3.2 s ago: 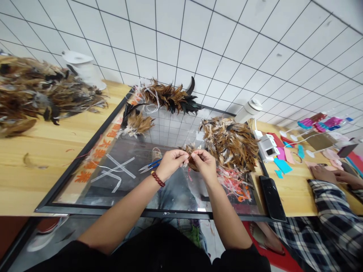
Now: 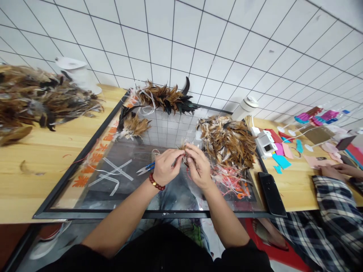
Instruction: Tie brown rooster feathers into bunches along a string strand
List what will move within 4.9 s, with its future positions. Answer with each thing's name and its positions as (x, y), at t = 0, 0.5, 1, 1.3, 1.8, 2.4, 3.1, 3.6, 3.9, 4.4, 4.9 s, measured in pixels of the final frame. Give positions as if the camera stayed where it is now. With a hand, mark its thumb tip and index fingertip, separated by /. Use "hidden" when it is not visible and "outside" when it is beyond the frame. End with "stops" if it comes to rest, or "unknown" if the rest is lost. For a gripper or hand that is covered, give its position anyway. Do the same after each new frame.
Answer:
small brown feather bunch: (186, 153) (187, 154) (189, 154) (186, 154) (188, 156) (191, 147) (192, 153) (188, 153) (187, 155) stops
left hand: (181, 158)/(185, 153) (181, 158)/(181, 150) (183, 159)/(185, 159) (180, 158)/(182, 155) (180, 154)/(184, 151) (185, 154)/(182, 150) (188, 157)/(185, 155) (184, 152)/(184, 151) (181, 150)/(180, 154) (183, 150)/(182, 154) (187, 160)/(186, 159)
right hand: (190, 160)/(184, 152) (187, 157)/(185, 148) (188, 158)/(184, 156) (188, 160)/(182, 157) (194, 154)/(190, 156) (188, 158)/(185, 155) (194, 154)/(191, 155) (191, 154)/(188, 155) (189, 156)/(186, 157) (191, 155)/(187, 155) (187, 158)/(186, 160)

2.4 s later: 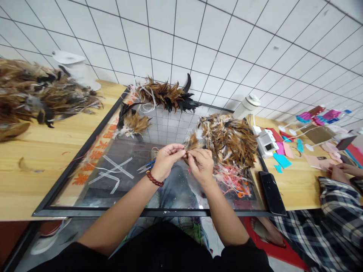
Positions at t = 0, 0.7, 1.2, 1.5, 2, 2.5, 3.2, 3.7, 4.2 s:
small brown feather bunch: (192, 145) (194, 151) (190, 151) stops
left hand: (187, 152)/(184, 148) (190, 155)/(186, 153) (186, 151)/(186, 149) (182, 148)/(182, 152) (185, 149)/(184, 152) (188, 159)/(187, 158) (188, 155)/(185, 155) (186, 156)/(184, 155) (180, 157)/(183, 158)

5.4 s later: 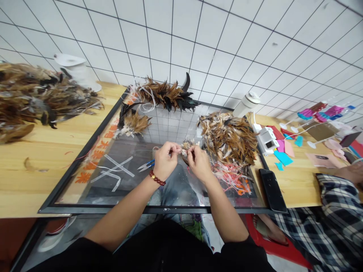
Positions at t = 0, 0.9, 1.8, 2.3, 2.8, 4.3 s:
small brown feather bunch: (186, 150) (186, 150) (188, 142) (149, 126) (141, 123) (141, 123)
left hand: (177, 151)/(176, 153) (188, 152)/(184, 156) (186, 152)/(183, 156) (176, 158)/(175, 152) (166, 142)/(174, 139) (140, 136)/(144, 131)
right hand: (189, 153)/(188, 153) (189, 153)/(187, 153) (185, 150)/(186, 152) (146, 127)/(149, 132) unknown

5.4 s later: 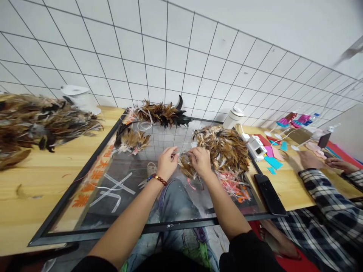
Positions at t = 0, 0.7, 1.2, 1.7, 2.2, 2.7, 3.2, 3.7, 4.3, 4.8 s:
blue thread snips: (145, 181) hidden hidden hidden hidden (151, 183) hidden hidden (146, 170) (146, 170)
thin tuft of brown feathers: hidden hidden hidden (185, 155) (185, 157) (180, 156) (175, 156) (170, 156) (182, 141) (165, 143)
left hand: (178, 154)/(181, 148) (172, 151)/(174, 152) (176, 151)/(174, 149) (185, 156)/(183, 156) (182, 157)/(182, 158) (129, 148)/(129, 149) (137, 153)/(137, 154) (169, 160)/(167, 162) (177, 145)/(178, 146) (162, 145)/(162, 146)
right hand: (191, 154)/(189, 154) (194, 155)/(190, 148) (189, 149)/(187, 150) (185, 154)/(186, 154) (186, 153)/(185, 153) (158, 182)/(157, 175) (147, 173)/(150, 167) (181, 167)/(182, 164) (187, 160)/(185, 158) (197, 152)/(195, 150)

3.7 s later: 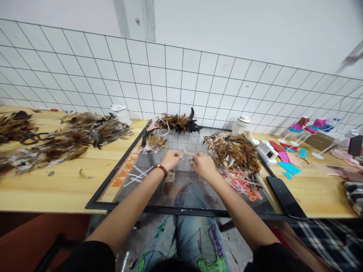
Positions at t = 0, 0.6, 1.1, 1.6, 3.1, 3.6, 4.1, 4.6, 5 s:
thin tuft of brown feathers: (184, 153) (194, 141) (180, 143) (170, 134) (190, 144) (197, 151) (188, 145) (188, 145) (196, 150)
left hand: (183, 156)/(181, 157) (190, 145)/(191, 145) (177, 145)/(177, 145) (170, 140)/(171, 140) (194, 149)/(192, 151) (200, 155)/(197, 155) (192, 151)/(192, 152) (191, 150)/(191, 151) (197, 153)/(195, 155)
right hand: (193, 162)/(194, 161) (198, 156)/(196, 155) (207, 150)/(205, 150) (206, 154)/(204, 154) (204, 154)/(202, 154) (201, 156)/(199, 156) (208, 151)/(207, 150) (206, 152)/(204, 152) (203, 153)/(200, 153)

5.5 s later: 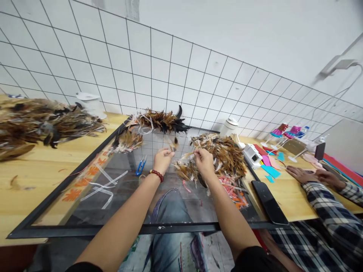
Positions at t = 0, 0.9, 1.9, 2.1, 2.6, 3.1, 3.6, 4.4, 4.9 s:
thin tuft of brown feathers: (174, 145) (182, 147) (184, 152) (183, 153) (182, 150) (190, 159) stops
left hand: (175, 152)/(173, 154) (185, 156)/(182, 159) (186, 159)/(184, 160) (188, 160)/(187, 163) (185, 157)/(184, 159) (191, 161)/(188, 165) stops
right hand: (196, 154)/(193, 154) (192, 154)/(191, 148) (187, 154)/(188, 159) (185, 155)/(188, 163) (181, 162)/(184, 148) (187, 158)/(186, 160) (194, 151)/(193, 153) (187, 155)/(188, 159) (197, 148)/(196, 151)

